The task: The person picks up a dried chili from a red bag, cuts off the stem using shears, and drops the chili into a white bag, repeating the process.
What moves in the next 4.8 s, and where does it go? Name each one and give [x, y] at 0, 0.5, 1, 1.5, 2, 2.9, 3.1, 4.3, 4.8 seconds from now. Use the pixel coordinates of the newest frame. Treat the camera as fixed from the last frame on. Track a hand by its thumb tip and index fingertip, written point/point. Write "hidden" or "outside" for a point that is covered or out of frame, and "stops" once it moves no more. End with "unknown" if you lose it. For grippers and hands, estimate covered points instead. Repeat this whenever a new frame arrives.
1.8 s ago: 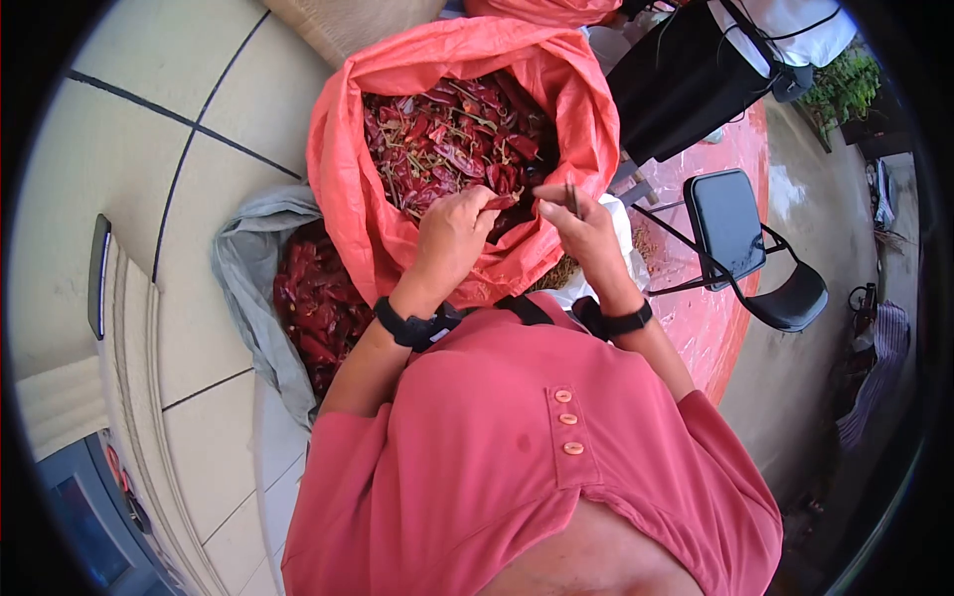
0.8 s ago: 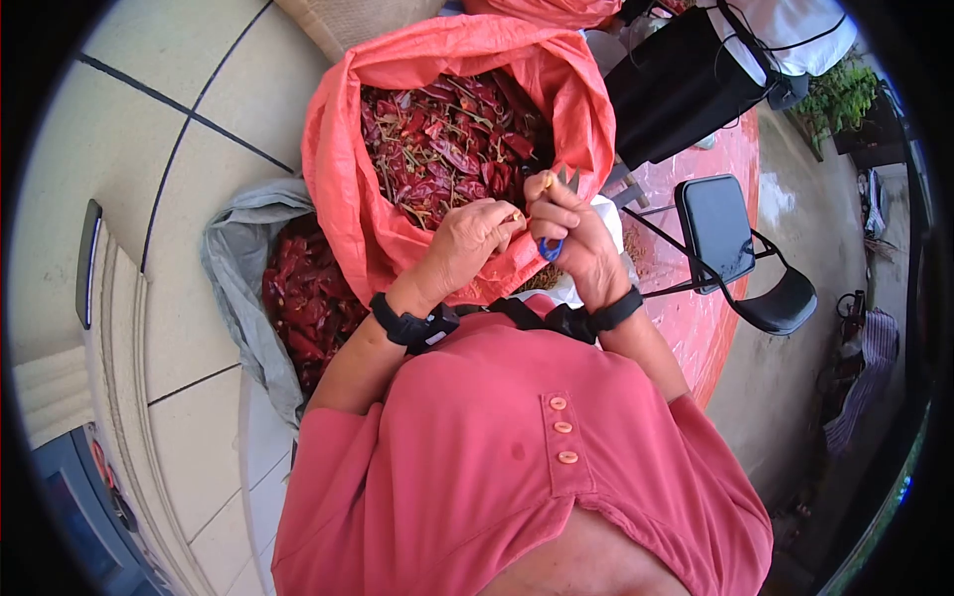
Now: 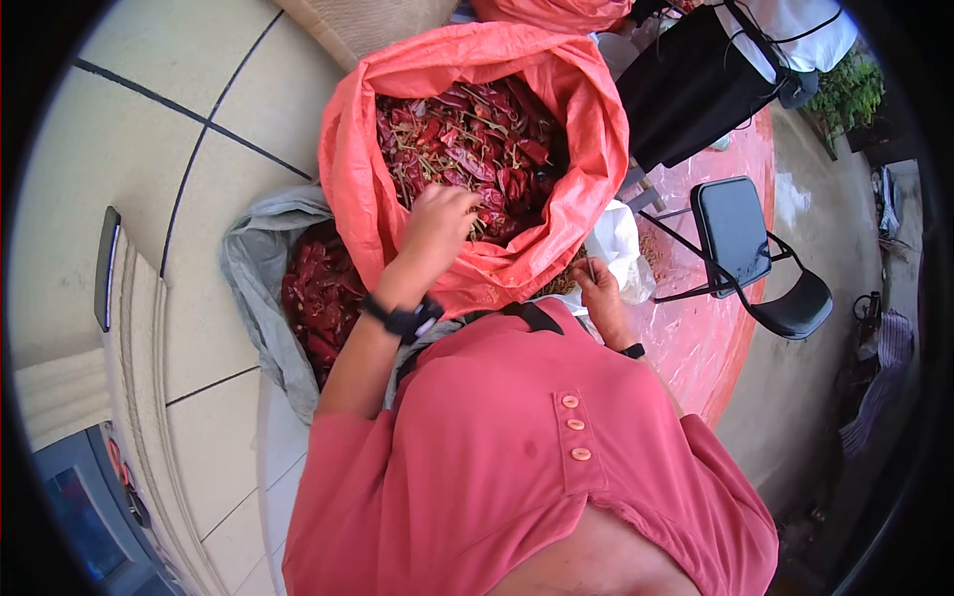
small blue-handled shears: [590, 271] [601, 283] [562, 190] [585, 222] [601, 245] [581, 297] [593, 315] [604, 335] [589, 304]
dried red chili: hidden hidden [512, 193] [532, 227] [462, 256] hidden hidden hidden hidden
left hand: [471, 216]/[476, 203] [480, 177]/[482, 170] [522, 205]/[509, 180] [538, 236]/[530, 232] [477, 263]/[471, 237] [543, 170]/[551, 159] [542, 122]/[539, 113] [538, 117]/[531, 104] [527, 172]/[520, 152]
right hand: [576, 271]/[573, 270] [584, 283]/[582, 280] [531, 190]/[525, 186] [533, 199]/[531, 203] [580, 249]/[583, 242] [571, 298]/[574, 288] [581, 312]/[582, 305] [597, 330]/[596, 327] [579, 303]/[579, 297]

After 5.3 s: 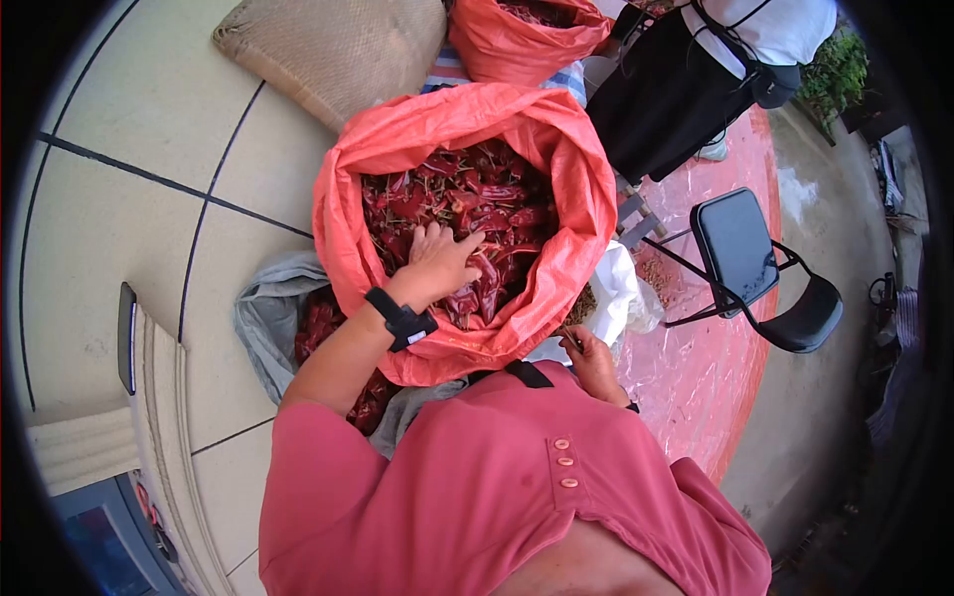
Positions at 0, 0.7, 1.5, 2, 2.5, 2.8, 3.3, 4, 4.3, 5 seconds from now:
small blue-handled shears: [575, 343] [610, 379] [614, 370] [597, 340] [564, 298] [533, 271] [537, 292] [536, 291] [547, 287] [567, 281]
dried red chili: hidden hidden hidden hidden hidden hidden hidden hidden [454, 275] [511, 300]
left hand: [476, 267]/[477, 235] [537, 167]/[516, 125] [528, 187]/[517, 178] [502, 249]/[502, 232] [480, 294]/[487, 271] [463, 276]/[460, 250] [432, 279]/[435, 242] [431, 289]/[439, 281] [445, 295]/[450, 283] [492, 331]/[499, 309]
right hand: [565, 342]/[563, 334] [601, 374]/[599, 371] [603, 364]/[602, 360] [586, 335]/[584, 329] [552, 298]/[552, 289] [524, 279]/[525, 263] [523, 296]/[516, 288] [520, 299]/[512, 291] [527, 294]/[520, 287] [539, 273]/[532, 272]

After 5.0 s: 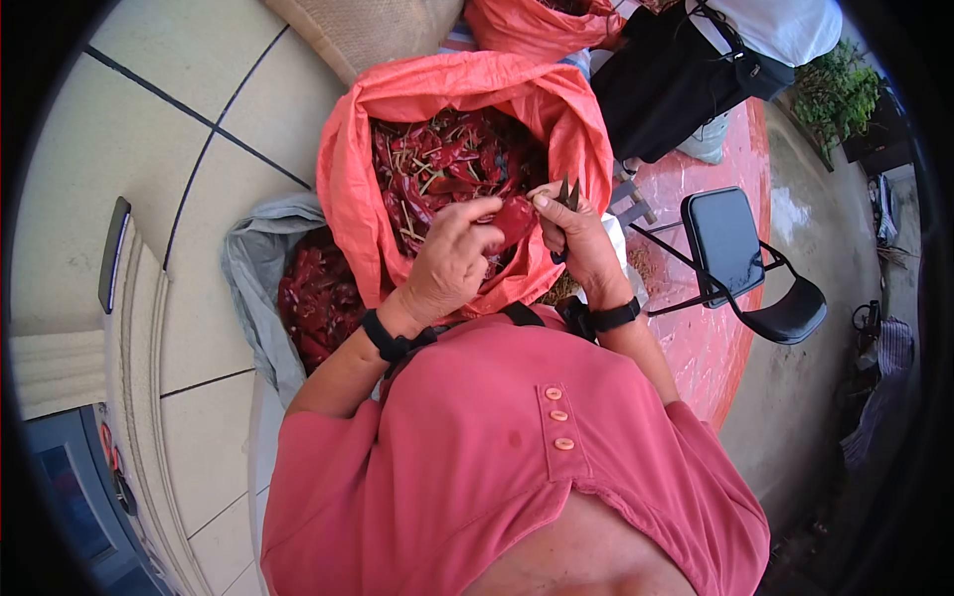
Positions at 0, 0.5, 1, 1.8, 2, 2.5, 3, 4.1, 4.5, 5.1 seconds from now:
small blue-handled shears: [566, 209] [523, 231] [547, 224] [599, 265] [592, 268] [600, 266] [531, 172] [535, 217] [600, 251] [586, 273]
dried red chili: [511, 221] [499, 220] [510, 220] [330, 262] hidden hidden hidden hidden hidden hidden
dried red chili: hidden hidden hidden hidden hidden hidden [479, 183] [499, 227] hidden hidden
left hand: [490, 250]/[500, 223] [516, 232]/[513, 222] [518, 241]/[504, 230] [340, 266]/[332, 248] [336, 258]/[322, 237] [415, 187]/[396, 187] [473, 200]/[465, 186] [508, 235]/[500, 223] [370, 250]/[356, 247] [413, 215]/[416, 200]
right hand: [540, 198]/[533, 198] [515, 210]/[513, 209] [528, 204]/[525, 209] [581, 263]/[579, 259] [575, 268]/[573, 264] [584, 263]/[580, 257] [497, 180]/[492, 172] [528, 188]/[517, 192] [575, 252]/[575, 246] [573, 274]/[572, 268]

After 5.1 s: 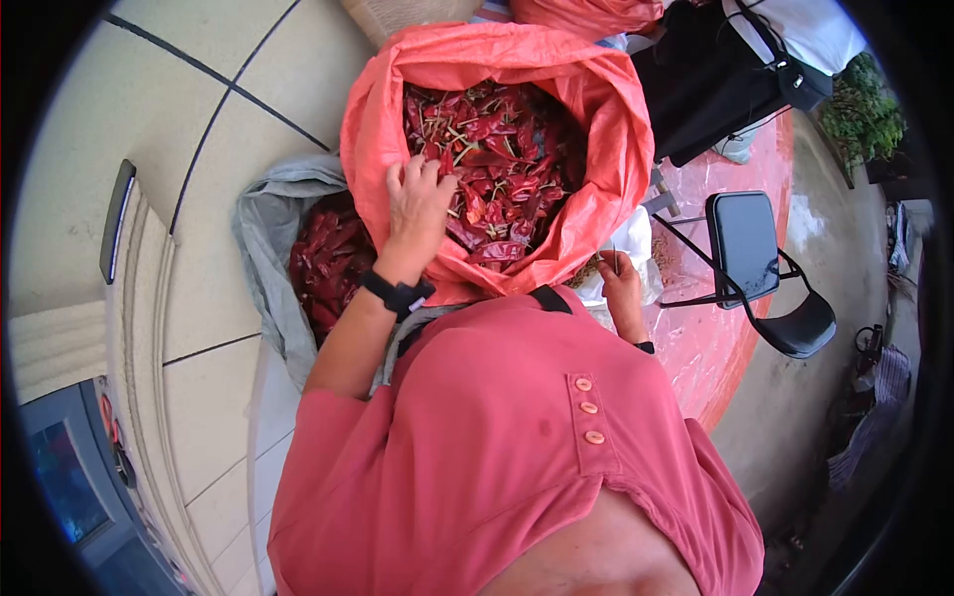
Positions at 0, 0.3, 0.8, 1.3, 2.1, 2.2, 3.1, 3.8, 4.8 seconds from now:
small blue-handled shears: [616, 264] [624, 251] [554, 212] [586, 202] [576, 209] [577, 207] [610, 246] [563, 217] [545, 229]
dried red chili: hidden [462, 164] [516, 208] [534, 215] [537, 225] [542, 228] [519, 207] [522, 199] [515, 219]
left hand: [447, 188]/[451, 173] [453, 171]/[451, 162] [523, 203]/[521, 202] [548, 232]/[544, 190] [544, 237]/[540, 244] [553, 242]/[557, 245] [519, 222]/[526, 190] [526, 209]/[529, 200] [523, 232]/[522, 220]
right hand: [602, 263]/[601, 256] [606, 250]/[605, 243] [516, 227]/[527, 201] [561, 200]/[556, 199] [553, 201]/[555, 202] [555, 193]/[556, 200] [602, 251]/[602, 250] [558, 234]/[565, 216] [543, 239]/[550, 225]

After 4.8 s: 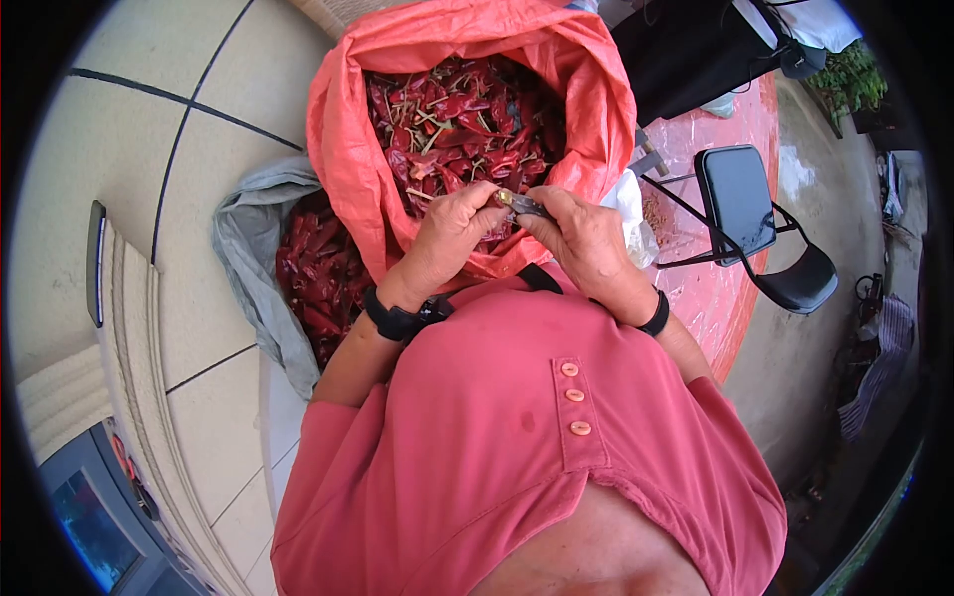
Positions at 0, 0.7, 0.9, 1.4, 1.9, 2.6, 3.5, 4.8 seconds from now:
small blue-handled shears: [528, 207] [632, 180] [560, 202] [545, 218] [542, 228] [543, 202] [584, 234] [518, 184]
dried red chili: [495, 200] [507, 213] [501, 201] [517, 207] [522, 222] hidden hidden hidden
left hand: [505, 213]/[503, 200] [507, 232]/[510, 227] [502, 215]/[508, 206] [508, 211]/[517, 213] [520, 230]/[528, 230] [542, 226]/[549, 228] [378, 219]/[376, 199] [405, 157]/[418, 144]
right hand: [526, 219]/[532, 203] [642, 159]/[607, 171] [573, 208]/[557, 215] [534, 236]/[542, 213] [535, 244]/[543, 211] [538, 219]/[549, 189] [581, 227]/[590, 237] [497, 198]/[499, 188]

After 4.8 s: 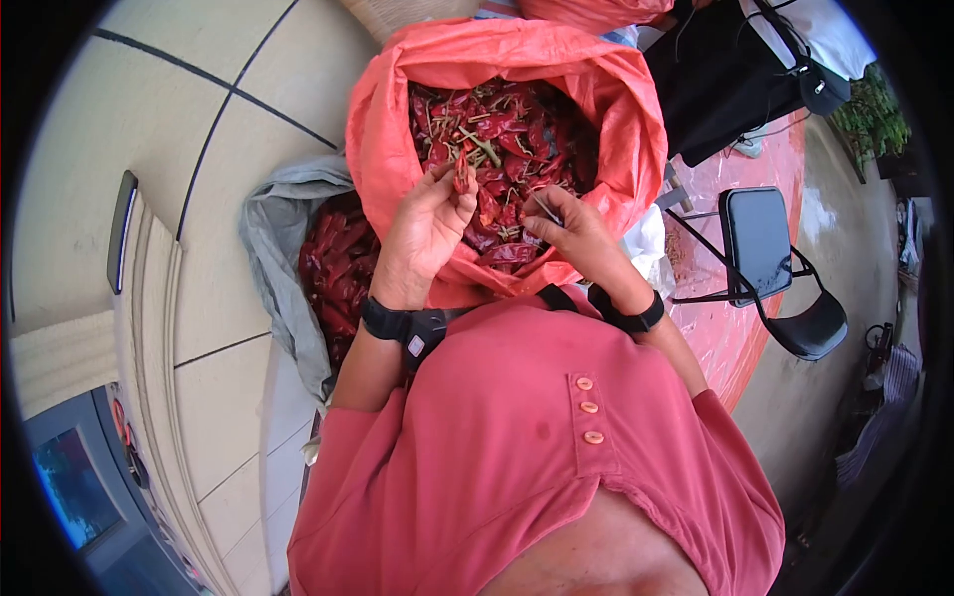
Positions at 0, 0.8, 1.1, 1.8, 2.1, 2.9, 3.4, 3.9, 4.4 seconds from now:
small blue-handled shears: [549, 212] [506, 179] [523, 177] [530, 195] [531, 201] [532, 204] [538, 197] [513, 213] [510, 212]
dried red chili: [462, 176] [460, 197] [471, 195] [482, 200] [489, 213] [492, 218] [473, 211] [472, 210] [481, 209]
left hand: [444, 174]/[457, 163] [440, 196]/[448, 185] [470, 203]/[467, 192] [477, 204]/[475, 175] [499, 234]/[494, 188] [489, 226]/[492, 201] [477, 221]/[467, 200] [481, 215]/[445, 180] [483, 217]/[454, 182]
right hand: [527, 223]/[529, 214] [476, 195]/[467, 188] [485, 192]/[481, 177] [499, 196]/[491, 178] [503, 205]/[490, 190] [507, 210]/[497, 185] [529, 193]/[522, 200] [501, 231]/[513, 199] [503, 225]/[518, 207]

